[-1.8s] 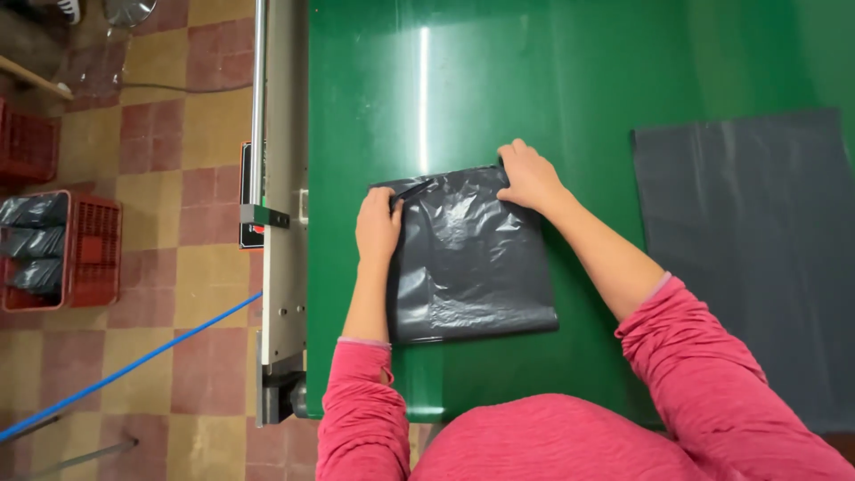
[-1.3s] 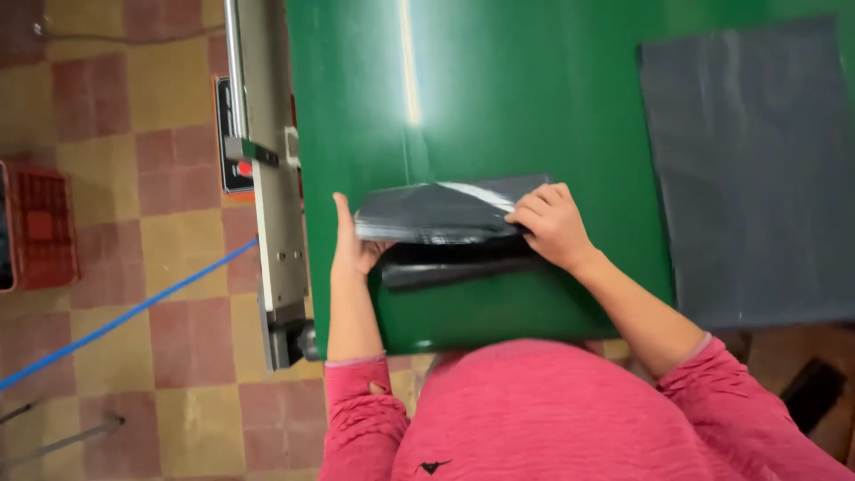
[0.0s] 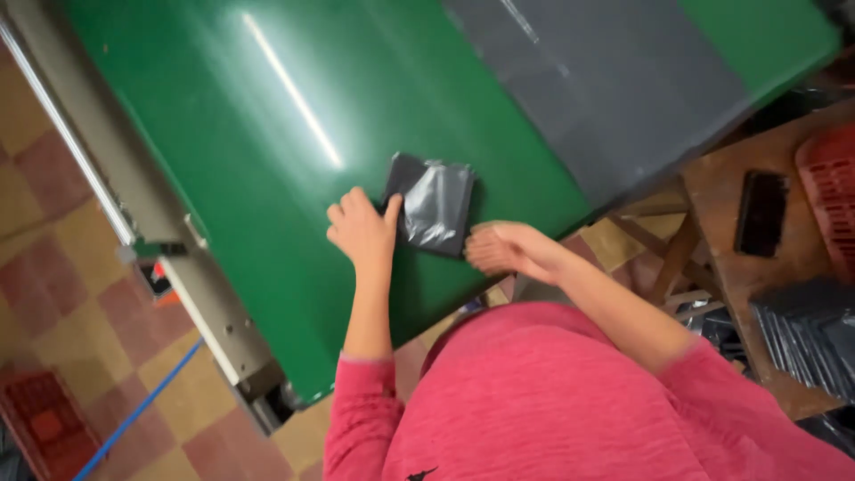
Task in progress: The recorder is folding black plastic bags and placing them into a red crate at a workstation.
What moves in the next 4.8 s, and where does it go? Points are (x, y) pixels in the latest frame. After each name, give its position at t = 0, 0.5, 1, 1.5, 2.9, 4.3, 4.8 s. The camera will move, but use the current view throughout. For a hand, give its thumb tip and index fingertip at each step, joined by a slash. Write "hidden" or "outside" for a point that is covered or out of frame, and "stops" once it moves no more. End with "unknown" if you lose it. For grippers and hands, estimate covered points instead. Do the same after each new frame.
black plastic bag: (430, 204) (422, 197) (422, 197) (422, 197) (422, 197) (422, 216) (602, 214)
black plastic bag: (608, 80) (573, 69) (559, 90) (540, 99) (598, 109) (442, 188) (546, 205)
left hand: (402, 197)/(369, 202) (613, 215)/(648, 190) (599, 132)/(598, 123) (481, 45)/(469, 44) (583, 57)/(583, 106) (400, 195)/(371, 184) (599, 206)/(607, 180)
right hand: (497, 228)/(476, 234) (673, 191)/(649, 187) (733, 97)/(738, 52) outside (616, 156)/(612, 156) (442, 219)/(459, 178) (613, 228)/(622, 191)

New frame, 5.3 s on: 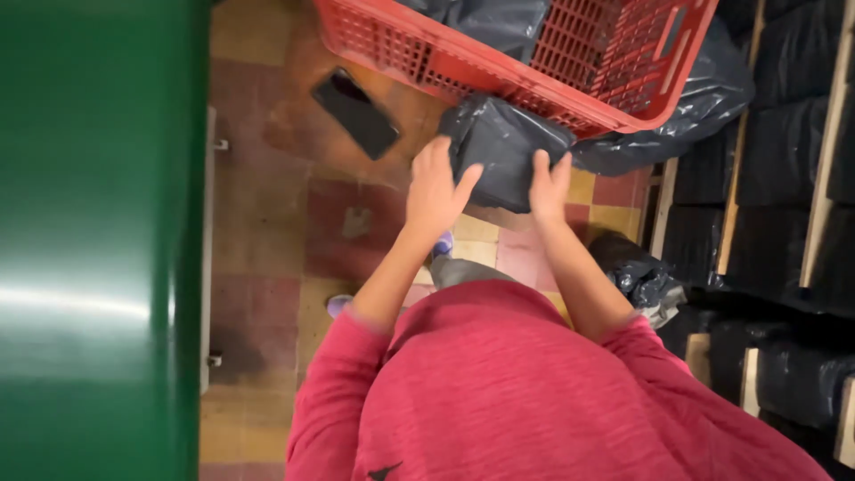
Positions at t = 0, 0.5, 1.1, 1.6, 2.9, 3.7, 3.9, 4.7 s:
stack of folded black bags: (505, 154) (488, 158) (473, 182) (559, 155) (557, 89) (556, 78) (559, 43) hidden
black plastic bag: hidden hidden hidden hidden hidden outside outside (77, 479)
left hand: (478, 169)/(445, 137) (489, 120)/(434, 111) (468, 156)/(416, 147) (518, 121)/(488, 82) (555, 45)/(521, 79) (572, 118)/(561, 102) (621, 68)/(604, 69) outside
right hand: (543, 155)/(551, 140) (505, 148)/(531, 137) (498, 178)/(479, 186) (602, 117)/(581, 95) (587, 77)/(582, 81) (551, 105)/(561, 113) (591, 68)/(572, 74) (214, 469)/outside

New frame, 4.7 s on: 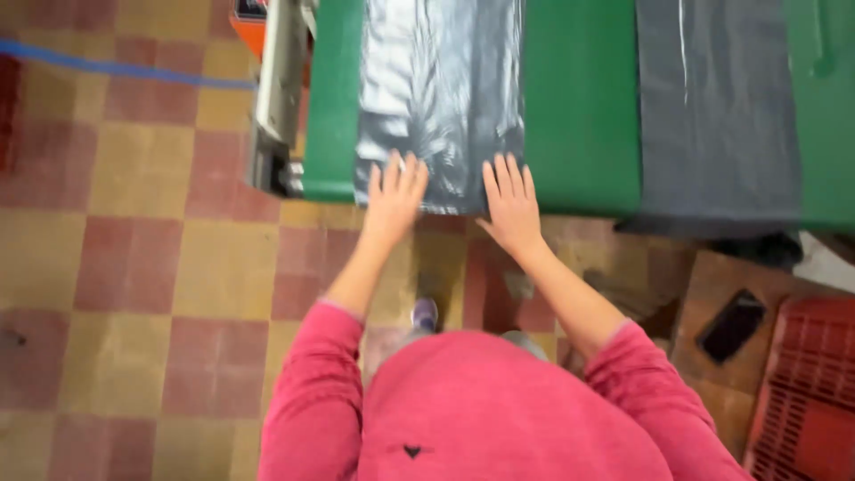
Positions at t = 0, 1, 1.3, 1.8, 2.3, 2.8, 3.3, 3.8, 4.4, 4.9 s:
black plastic bag: (441, 100) (466, 51) (462, 57) (457, 63) (488, 74) (507, 98) (653, 178) (690, 407) hidden hidden
black plastic bag: (716, 114) (716, 114) (716, 114) (716, 114) (716, 114) (716, 114) (716, 114) (715, 97) (697, 51) (693, 42)
left hand: (413, 194)/(420, 162) outside outside (394, 35)/(372, 26) (449, 136)/(459, 113) (491, 64)/(473, 57) (657, 159)/(689, 117) (648, 232)/(679, 225) outside outside
right hand: (479, 221)/(487, 163) outside outside (526, 76)/(519, 64) (453, 132)/(449, 97) (514, 125)/(516, 124) (657, 207)/(685, 197) (697, 414)/(706, 428) outside (712, 10)/outside

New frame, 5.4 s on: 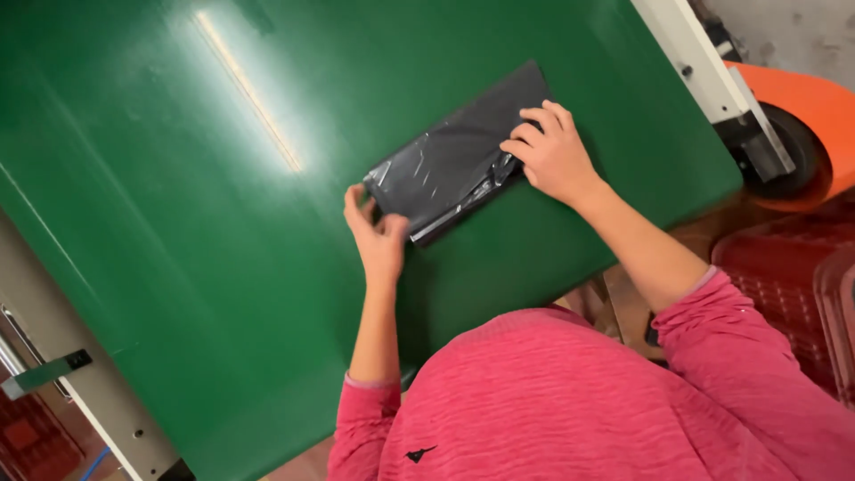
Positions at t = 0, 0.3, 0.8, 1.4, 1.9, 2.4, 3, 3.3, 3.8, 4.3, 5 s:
black plastic bag: (457, 154) (478, 157) (528, 195) (661, 407) (689, 350) (694, 397) stops
black plastic bag: hidden hidden hidden hidden (283, 375) (283, 375) (284, 392) (268, 396) (238, 336) (269, 272) (260, 339)
left hand: (386, 214)/(357, 188) (450, 240)/(438, 237) (508, 189)/(477, 180) (637, 403)/(645, 406) (474, 424)/(470, 419) (359, 423)/(333, 419) (317, 443)/(289, 436) outside/(304, 473) (156, 366)/(145, 365) (163, 261)/(142, 255) (163, 369)/(186, 339)
right hand: (526, 162)/(506, 152) (475, 237)/(452, 207) (561, 204)/(546, 205) (659, 405)/(666, 386) (696, 369)/(705, 365) (484, 422)/(487, 401) (377, 420)/(349, 410) (390, 417)/(374, 418) (273, 274)/(263, 265) (254, 199)/(245, 178) (315, 346)/(299, 349)

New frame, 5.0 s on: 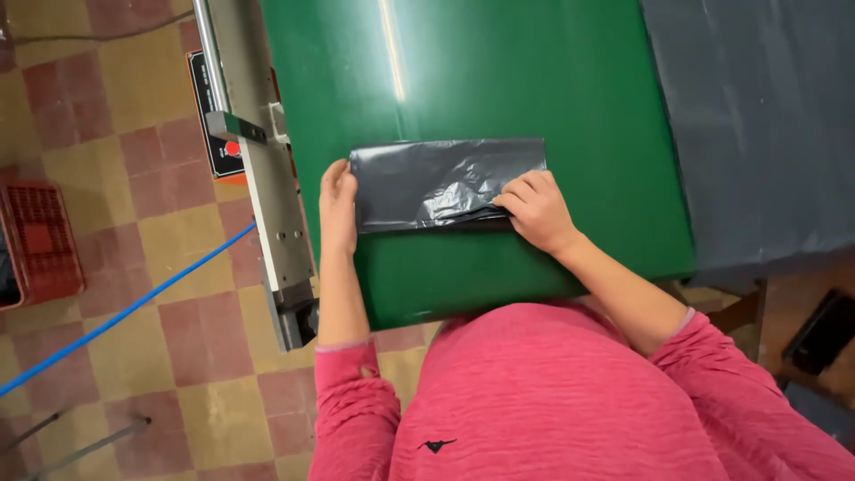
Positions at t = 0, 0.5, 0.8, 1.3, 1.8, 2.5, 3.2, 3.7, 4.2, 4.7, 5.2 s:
black plastic bag: (448, 183) (460, 183) (478, 175) (485, 177) (482, 182) (482, 182) (482, 182) (482, 182) (482, 182) (482, 182) (505, 195)
black plastic bag: (759, 134) (759, 134) (759, 134) (759, 134) (705, 126) (687, 101) (696, 130) (720, 124) (743, 154) (746, 151) (512, 176)
left hand: (341, 173)/(355, 161) (415, 258)/(408, 253) (432, 168)/(436, 196) (488, 183)/(456, 164) (720, 276)/(757, 260) (685, 29)/(670, 22) (608, 72)/(648, 82) (662, 177)/(663, 165) (754, 97)/(705, 133) (718, 165)/(712, 153) (491, 166)/(455, 153)
right hand: (509, 207)/(498, 202) (453, 266)/(433, 239) (495, 231)/(487, 221) (559, 254)/(542, 252) (737, 273)/(728, 259) outside (828, 95)/(840, 78) (744, 189)/(742, 149) (797, 178)/(787, 160) (766, 160)/(774, 127) (531, 185)/(543, 155)

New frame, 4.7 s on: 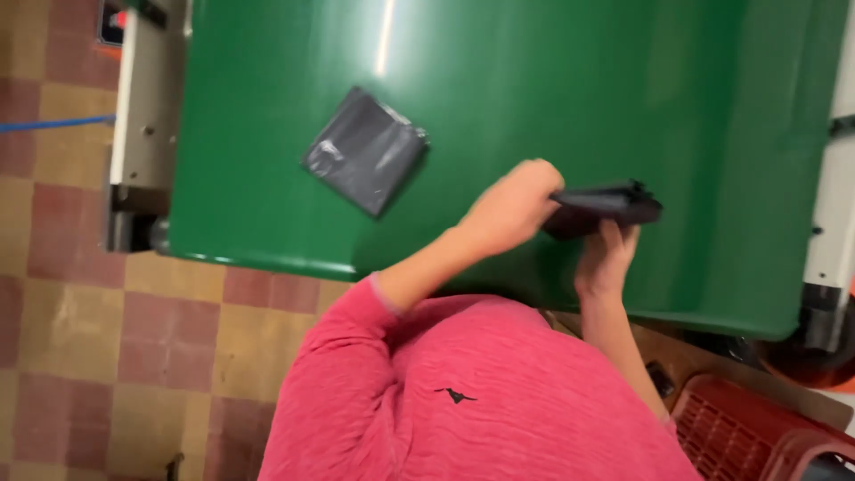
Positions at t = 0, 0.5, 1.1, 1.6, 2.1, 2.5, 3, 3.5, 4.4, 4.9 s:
black plastic bag: (365, 151) (388, 174) (504, 316) hidden hidden hidden hidden hidden hidden hidden
black plastic bag: (601, 210) (392, 162) (521, 327) (571, 459) (575, 465) (570, 469) (577, 477) (577, 477) (577, 477) hidden
black plastic bag: hidden hidden hidden hidden hidden hidden (308, 216) (260, 236) (210, 233) (331, 104)
left hand: (556, 205)/(553, 192) (381, 139)/(351, 114) (509, 329)/(515, 311) (564, 454)/(577, 438) (605, 459)/(614, 440) (597, 477)/(616, 454) (389, 335)/(387, 312) (287, 249)/(289, 242) (219, 312)/(219, 298) (266, 24)/(261, 16)
right hand: (605, 220)/(622, 195) (414, 173)/(433, 148) (519, 333)/(545, 316) outside (545, 477)/(542, 475) outside/(534, 479) (459, 359)/(460, 350) (408, 276)/(402, 270) (424, 309)/(420, 303) (442, 25)/(420, 49)

